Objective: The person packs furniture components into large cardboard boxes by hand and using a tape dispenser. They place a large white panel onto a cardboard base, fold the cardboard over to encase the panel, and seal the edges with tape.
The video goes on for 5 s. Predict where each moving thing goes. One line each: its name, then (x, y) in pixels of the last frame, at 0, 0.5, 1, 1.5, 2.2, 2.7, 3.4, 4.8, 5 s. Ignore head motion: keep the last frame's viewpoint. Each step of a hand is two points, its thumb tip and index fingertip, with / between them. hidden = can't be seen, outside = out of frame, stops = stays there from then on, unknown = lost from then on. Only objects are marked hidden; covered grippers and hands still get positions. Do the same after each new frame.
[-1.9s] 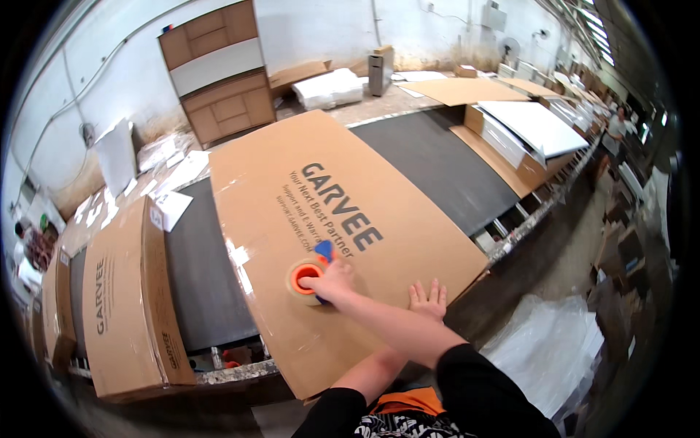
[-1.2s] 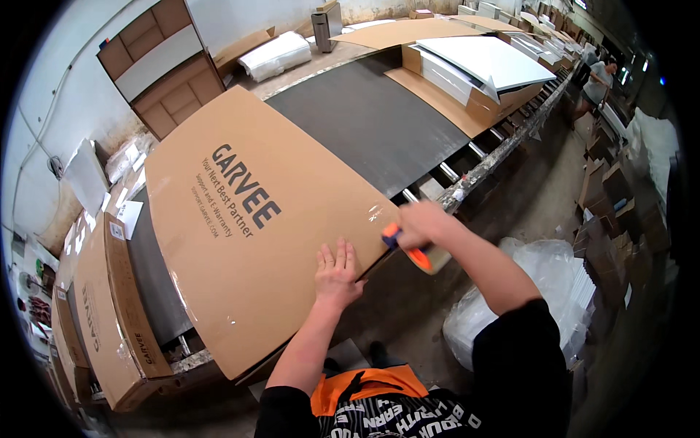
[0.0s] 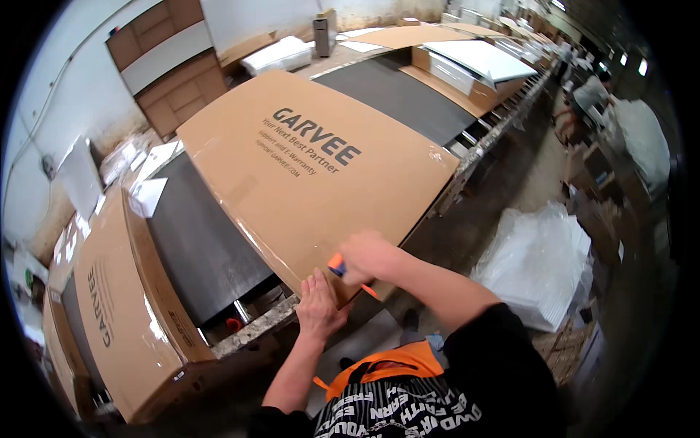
orange and blue tape dispenser: (350, 276) (391, 324) (429, 195) (387, 294) (307, 364) (253, 344) (250, 359) (399, 282) (408, 237)
large GARVEE cardboard box: (317, 175) (311, 179) (324, 168) (350, 155) (313, 198) (303, 208) (305, 200) (352, 156) (347, 154)
left hand: (345, 308)/(313, 276) (341, 313)/(313, 277) (423, 205)/(409, 178) (438, 207)/(434, 200) (346, 305)/(342, 297) (295, 324)/(331, 315) (289, 335)/(304, 324) (402, 194)/(397, 204) (401, 191)/(390, 187)
right hand: (359, 282)/(357, 267) (408, 313)/(400, 303) (456, 172)/(437, 167) (421, 258)/(411, 240) (317, 369)/(326, 340) (270, 368)/(269, 352) (275, 380)/(265, 366) (426, 264)/(414, 263) (432, 204)/(413, 197)

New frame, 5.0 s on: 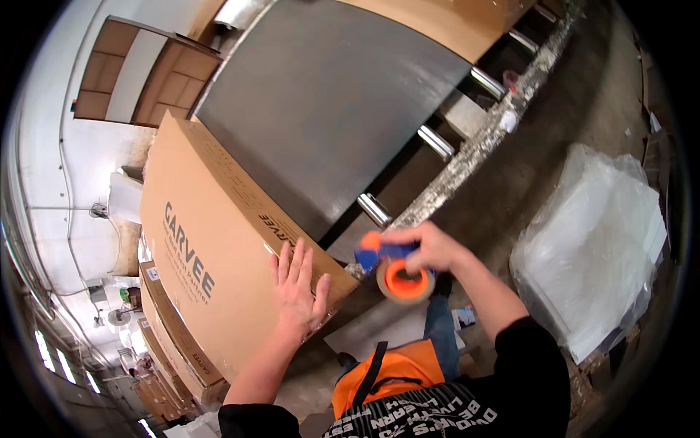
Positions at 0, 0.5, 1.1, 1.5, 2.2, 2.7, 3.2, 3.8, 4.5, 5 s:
orange and blue tape dispenser: (396, 268) (343, 340) (335, 291) (333, 169) (260, 197) (259, 127) stops
large GARVEE cardboard box: (224, 257) (216, 255) (212, 270) (206, 263) (194, 207) (198, 201) (214, 168) (208, 194) (219, 200) (244, 229)
left hand: (324, 277)/(316, 261) (333, 274)/(333, 276) (221, 351)/(213, 350) (261, 368)/(267, 357) (207, 302)/(209, 298) (181, 281)/(183, 278) (254, 336)/(256, 336) (176, 271)/(170, 267) (172, 235)/(177, 242) (194, 299)/(203, 302)
right hand: (397, 275)/(370, 255) (347, 359)/(335, 346) (340, 314)/(347, 289) (321, 180)/(311, 161) (250, 201)/(252, 183) (343, 211)/(351, 189) (322, 34)/(320, 31) (245, 144)/(269, 111) (252, 249)/(286, 232) (292, 269)/(324, 231)

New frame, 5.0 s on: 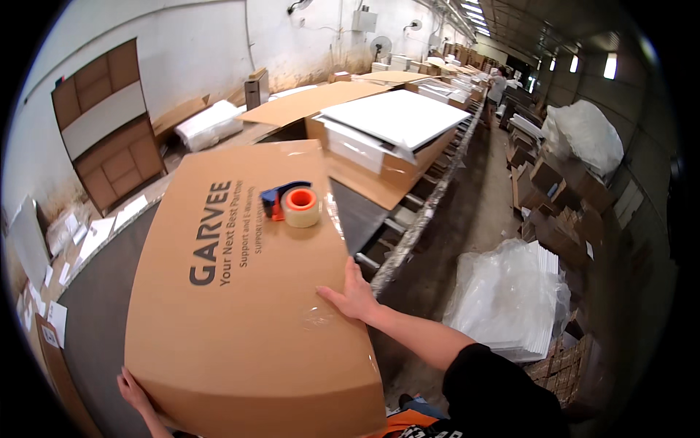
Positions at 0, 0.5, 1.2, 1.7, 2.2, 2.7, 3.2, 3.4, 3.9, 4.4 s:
orange and blue tape dispenser: (292, 205) (292, 205) (292, 205) (292, 205) (292, 205) (261, 207) (337, 268) (341, 261) (413, 303) (426, 362)
large GARVEE cardboard box: (246, 279) (320, 302) (302, 290) (283, 302) (306, 280) (266, 277) (261, 308) (261, 308) (261, 311) (265, 323)
left hand: (121, 370)/(130, 380) outside (285, 420)/(277, 421) (344, 407)/(314, 379) (382, 384)/(345, 353) (394, 342)/(386, 296) (389, 335)/(373, 296) (393, 335)/(378, 294) (373, 352)/(363, 311) (351, 404)/(333, 366)
right hand: (323, 289)/(352, 256) (431, 302)/(438, 281) (425, 260)/(431, 250) (435, 274)/(426, 276) (415, 295)/(399, 292) (284, 214)/(270, 193) (355, 269)/(338, 250) (367, 255)/(342, 251) (421, 296)/(412, 285) (429, 366)/(420, 357)

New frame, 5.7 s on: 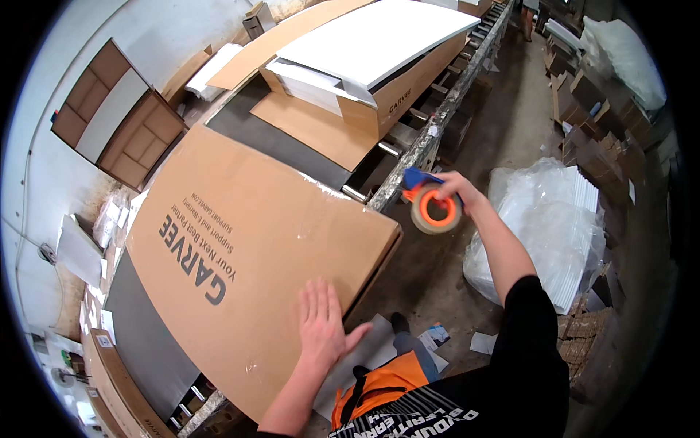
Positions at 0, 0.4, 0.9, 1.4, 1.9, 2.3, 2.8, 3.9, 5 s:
orange and blue tape dispenser: (430, 201) (369, 331) (325, 382) (255, 435) (317, 423) (241, 404) (393, 401) (379, 342) (478, 265)
large GARVEE cardboard box: (252, 263) (278, 224) (253, 274) (232, 319) (240, 339) (248, 323) (254, 285) (256, 261) (245, 238)
left hand: (362, 327)/(324, 290) (425, 277)/(440, 255) (353, 308)/(350, 301) (279, 410)/(284, 402) (267, 412)/(292, 402) (272, 415)/(280, 408) (319, 362)/(321, 341) (373, 273)/(350, 258) (363, 226)/(351, 221)
right hand: (439, 202)/(419, 191) (374, 334)/(377, 305) (333, 381)/(339, 352) (258, 433)/(266, 416) (321, 423)/(326, 402) (237, 404)/(240, 389) (393, 403)/(401, 380) (392, 344)/(377, 340) (479, 276)/(481, 258)

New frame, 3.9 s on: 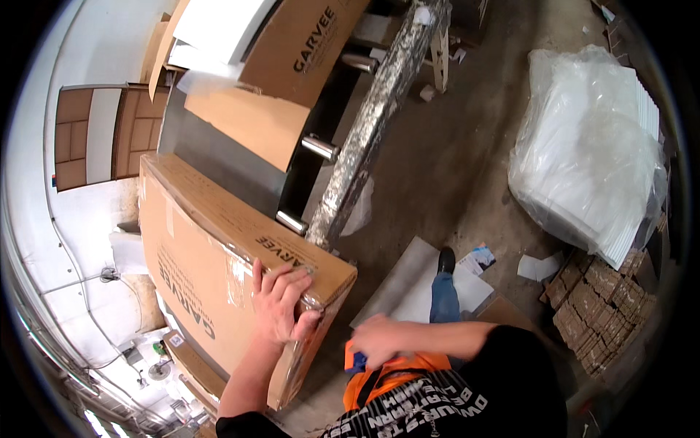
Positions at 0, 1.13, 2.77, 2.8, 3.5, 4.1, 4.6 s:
orange and blue tape dispenser: (359, 357) (507, 228) hidden hidden hidden outside outside
large GARVEE cardboard box: (230, 279) (205, 274) (181, 281) stops
large white foam panel: (224, 24) (224, 24) outside outside outside outside outside
left hand: (325, 313)/(306, 281) (300, 256)/(293, 239) (220, 186)/(233, 196) (217, 194)/(230, 203) (203, 191)/(220, 204) (240, 189)/(234, 229) (259, 165)/(227, 194)
right hand: (376, 357)/(364, 346) (510, 242)/(516, 215) unknown

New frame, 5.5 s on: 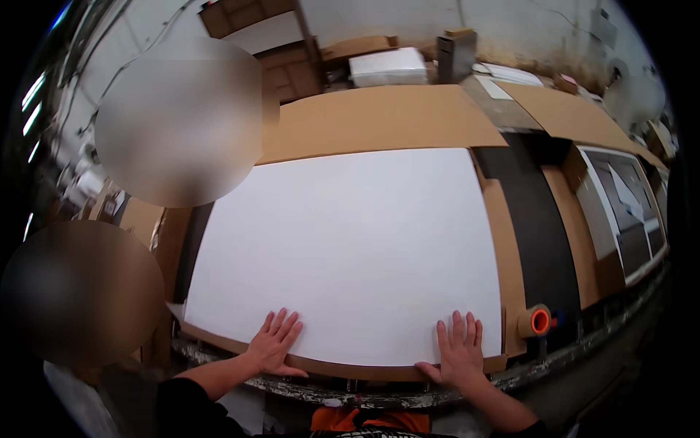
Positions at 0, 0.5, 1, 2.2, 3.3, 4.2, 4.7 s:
orange and blue tape dispenser: (539, 321) (539, 321) (539, 321) (539, 321) (539, 321) (507, 322) (398, 308)
large GARVEE cardboard box: (350, 257) (350, 257) (366, 237) (337, 249) (356, 250) (352, 244) (330, 246)
large white foam panel: (350, 257) (308, 254) (292, 241) (292, 241) hidden hidden hidden
left hand: (307, 371)/(301, 321) (291, 348)/(285, 312) (215, 179)/(220, 183) (212, 231)/(217, 228) (274, 356)/(299, 323) (311, 361)/(347, 337) (320, 354)/(358, 339)
right hand: (418, 367)/(442, 326) (293, 364)/(284, 340) (283, 366)/(285, 345) (279, 377)/(281, 348) (374, 374)/(409, 363) (496, 323)/(507, 321) (413, 323)/(430, 297)

